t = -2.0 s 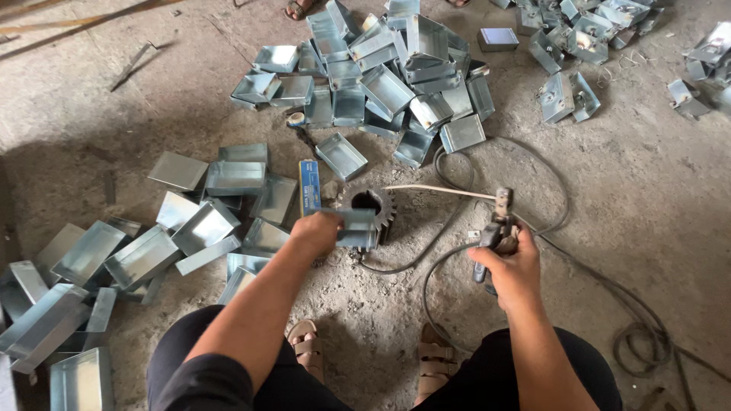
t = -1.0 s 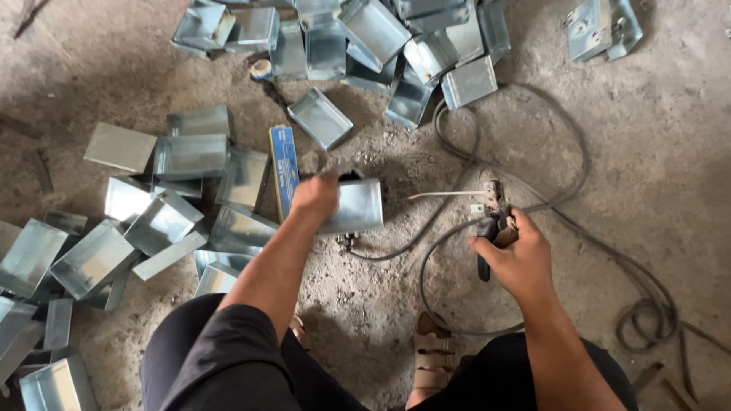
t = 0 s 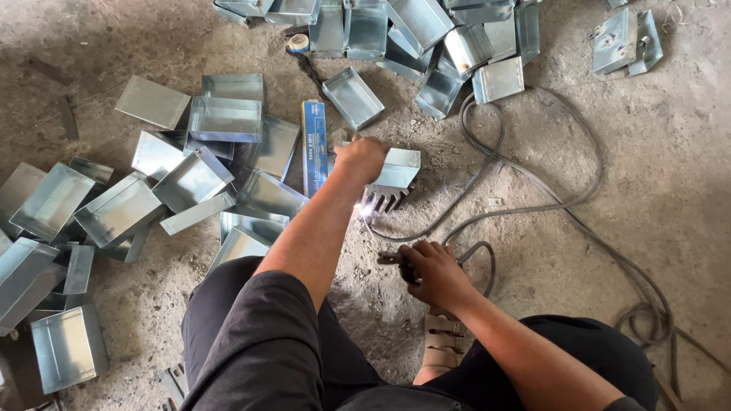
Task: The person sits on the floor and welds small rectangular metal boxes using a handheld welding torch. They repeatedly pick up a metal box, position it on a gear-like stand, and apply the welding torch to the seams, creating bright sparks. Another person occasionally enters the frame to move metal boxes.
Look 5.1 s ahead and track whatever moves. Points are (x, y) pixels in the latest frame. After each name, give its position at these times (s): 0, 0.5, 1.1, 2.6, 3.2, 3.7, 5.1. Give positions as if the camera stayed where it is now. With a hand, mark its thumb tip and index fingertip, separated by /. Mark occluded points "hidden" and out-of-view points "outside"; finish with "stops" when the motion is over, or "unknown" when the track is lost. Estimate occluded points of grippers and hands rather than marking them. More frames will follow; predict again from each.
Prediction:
welding electrode holder with rod: (403, 264) (399, 275) (547, 266) (527, 246) (525, 244) (555, 239) (531, 232)
small rectangular metal box: (392, 169) (393, 168) (393, 161) (392, 158) (390, 155) (381, 137) (396, 159)
left hand: (370, 164)/(388, 149) (374, 161)/(385, 151) (373, 159)/(387, 140) (375, 154)/(386, 137) (375, 151)/(380, 134) (377, 157)/(383, 126) (371, 149)/(385, 146)
right hand: (410, 288)/(402, 249) (406, 285)/(391, 262) (524, 284)/(550, 253) (501, 257)/(534, 220) (499, 256)/(533, 221) (522, 245)/(556, 223) (504, 243)/(539, 210)

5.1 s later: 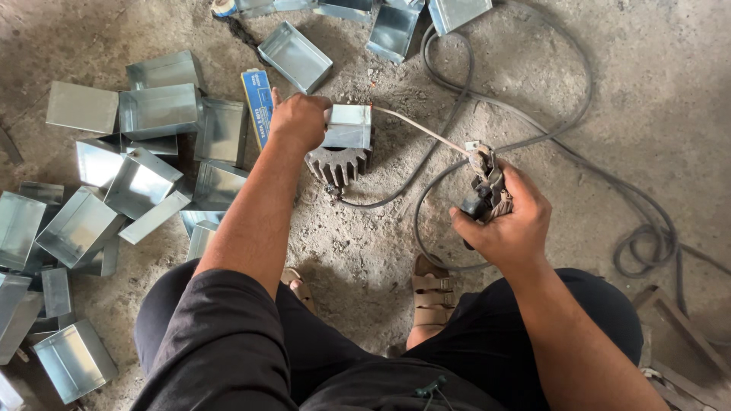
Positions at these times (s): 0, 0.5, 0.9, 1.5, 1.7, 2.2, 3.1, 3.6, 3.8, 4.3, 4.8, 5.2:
welding electrode holder with rod: (484, 188) (485, 188) (498, 184) (508, 180) (507, 183) (507, 189) (501, 194) (487, 195) (487, 193) (502, 190) (520, 187) (529, 184)
small rectangular metal box: (345, 127) (342, 125) (340, 123) (334, 132) (329, 137) (340, 114) (339, 123) (341, 123) (340, 123) (342, 119) (332, 100) (339, 126)
left hand: (313, 124)/(329, 115) (320, 121)/(318, 105) (317, 120)/(320, 110) (316, 152)/(327, 149) (306, 141)/(275, 120) (322, 113)/(313, 94) (321, 127)/(329, 103) (323, 127)/(327, 109) (323, 126)/(322, 112) (318, 118)/(316, 95) (340, 131)/(336, 88) (320, 126)/(322, 123)
right hand: (457, 207)/(489, 162) (462, 206)/(485, 160) (464, 195)/(496, 156) (472, 197)/(505, 169) (472, 201)/(505, 163) (472, 205)/(504, 174) (472, 217)/(499, 178) (460, 218)/(486, 170) (459, 215)/(484, 168) (468, 205)/(499, 159) (484, 205)/(518, 166) (491, 202)/(520, 175)

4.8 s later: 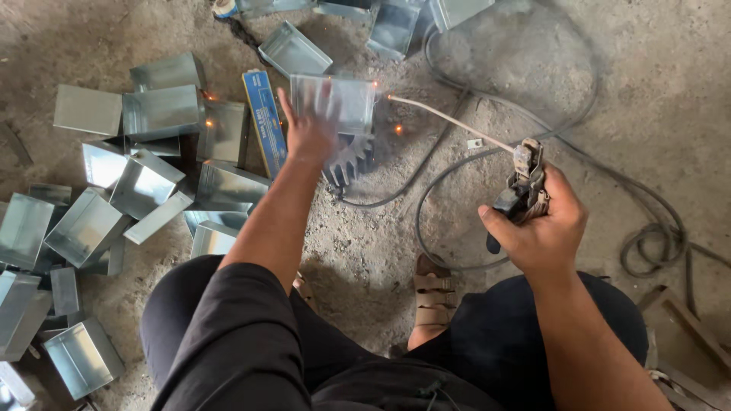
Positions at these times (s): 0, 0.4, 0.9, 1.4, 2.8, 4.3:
welding electrode holder with rod: (520, 188) (528, 185) (483, 187) (477, 186) (481, 183) (536, 164)
small rectangular metal box: (332, 105) (341, 131) (346, 129) (341, 133) (343, 130) (348, 130)
left hand: (340, 135)/(337, 93) (321, 131)/(323, 128) (325, 125)/(332, 123) (324, 121)/(334, 119) (327, 113)/(333, 114) (325, 125)/(332, 118)
right hand: (485, 206)/(517, 167) (491, 203)/(519, 176) (455, 208)/(483, 163) (451, 206)/(479, 158) (452, 200)/(480, 170) (495, 174)/(537, 146)

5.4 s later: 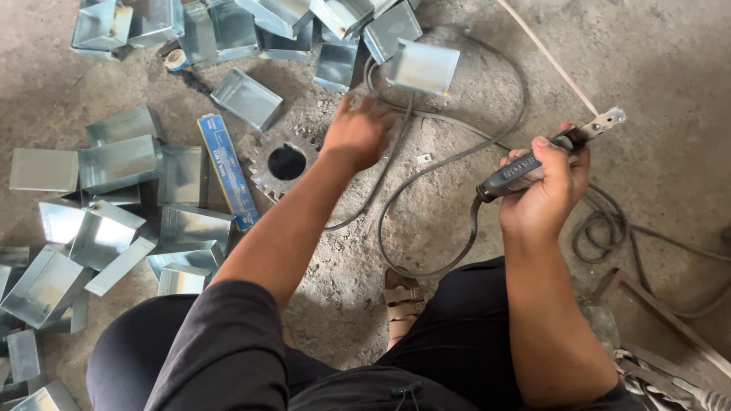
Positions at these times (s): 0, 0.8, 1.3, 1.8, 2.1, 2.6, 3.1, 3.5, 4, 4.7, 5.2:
welding electrode holder with rod: (546, 158) (401, 171) (409, 172) (427, 171) (435, 180) (431, 195) (420, 200) stops
small rectangular metal box: (183, 258) (183, 258) (219, 259) (242, 159) (298, 189) (302, 175) (304, 166) stops
left hand: (390, 131)/(392, 120) (225, 229)/(221, 228) (211, 235)/(216, 243) (249, 183)/(243, 174) (279, 197)/(290, 164) (282, 174)/(292, 159) (279, 164)/(294, 149) (282, 168)/(293, 150) (280, 163)/(290, 146) (282, 163)/(288, 150) (278, 165)/(289, 156)
right hand: (544, 144)/(566, 123) (382, 189)/(389, 159) (386, 189)/(395, 154) (400, 181)/(417, 151) (406, 190)/(427, 169) (407, 212)/(431, 193) (398, 217)/(417, 198) (397, 215)/(416, 196) (397, 216)/(413, 192) (397, 213)/(412, 194) (397, 214)/(422, 201)

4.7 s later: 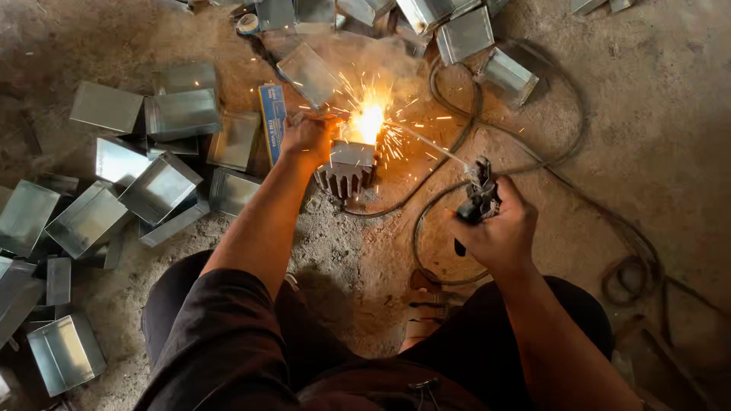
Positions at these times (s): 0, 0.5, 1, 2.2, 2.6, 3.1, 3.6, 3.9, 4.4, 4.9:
welding electrode holder with rod: (477, 196) (477, 197) (506, 188) (491, 198) (480, 201) (478, 201) (479, 197) (493, 194) (507, 190) (516, 191)
small rectangular metal box: (351, 145) (351, 144) (336, 148) (343, 144) (345, 141) (344, 143) (345, 142) (344, 142) (337, 126) (322, 135)
left hand: (329, 141)/(337, 129) (325, 142)/(337, 135) (320, 167)/(334, 157) (322, 144)/(331, 121) (323, 143)/(332, 121) (326, 144)/(330, 125) (325, 136)/(322, 120) (327, 143)/(327, 122) (339, 143)/(323, 135) (297, 142)/(293, 140)
right hand: (451, 208)/(471, 192) (450, 209)/(478, 200) (474, 197)/(504, 188) (464, 213)/(491, 197) (455, 219)/(480, 194) (456, 218)/(473, 193) (458, 218)/(475, 199) (464, 207)/(491, 188) (475, 204)/(506, 192) (482, 203)/(513, 193)

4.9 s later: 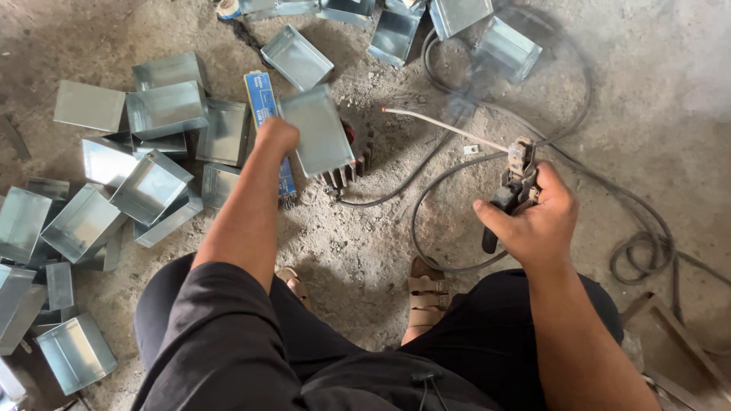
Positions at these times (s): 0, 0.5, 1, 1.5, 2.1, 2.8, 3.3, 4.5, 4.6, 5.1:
welding electrode holder with rod: (514, 185) (502, 186) (491, 191) (489, 190) (489, 189) (517, 180) (498, 183) (480, 179) stops
small rectangular metal box: (316, 130) (350, 137) (348, 132) (348, 132) (346, 131) (331, 125) (348, 119) (352, 130) (351, 130) hidden
left hand: (291, 138)/(287, 137) (336, 137)/(348, 124) (328, 132)/(335, 118) (327, 133)/(334, 113) (325, 133)/(327, 122) (319, 151)/(324, 144) (324, 121)/(329, 108) (326, 129)/(326, 114) (327, 131)/(327, 110) (325, 120)/(327, 106)
right hand: (480, 199)/(511, 187) (473, 202)/(501, 186) (465, 209)/(488, 185) (462, 209)/(485, 183) (462, 208)/(485, 181) (483, 194)/(516, 184) (469, 196)/(498, 179) (455, 193)/(476, 176) (453, 192)/(477, 173) (458, 194)/(483, 178)

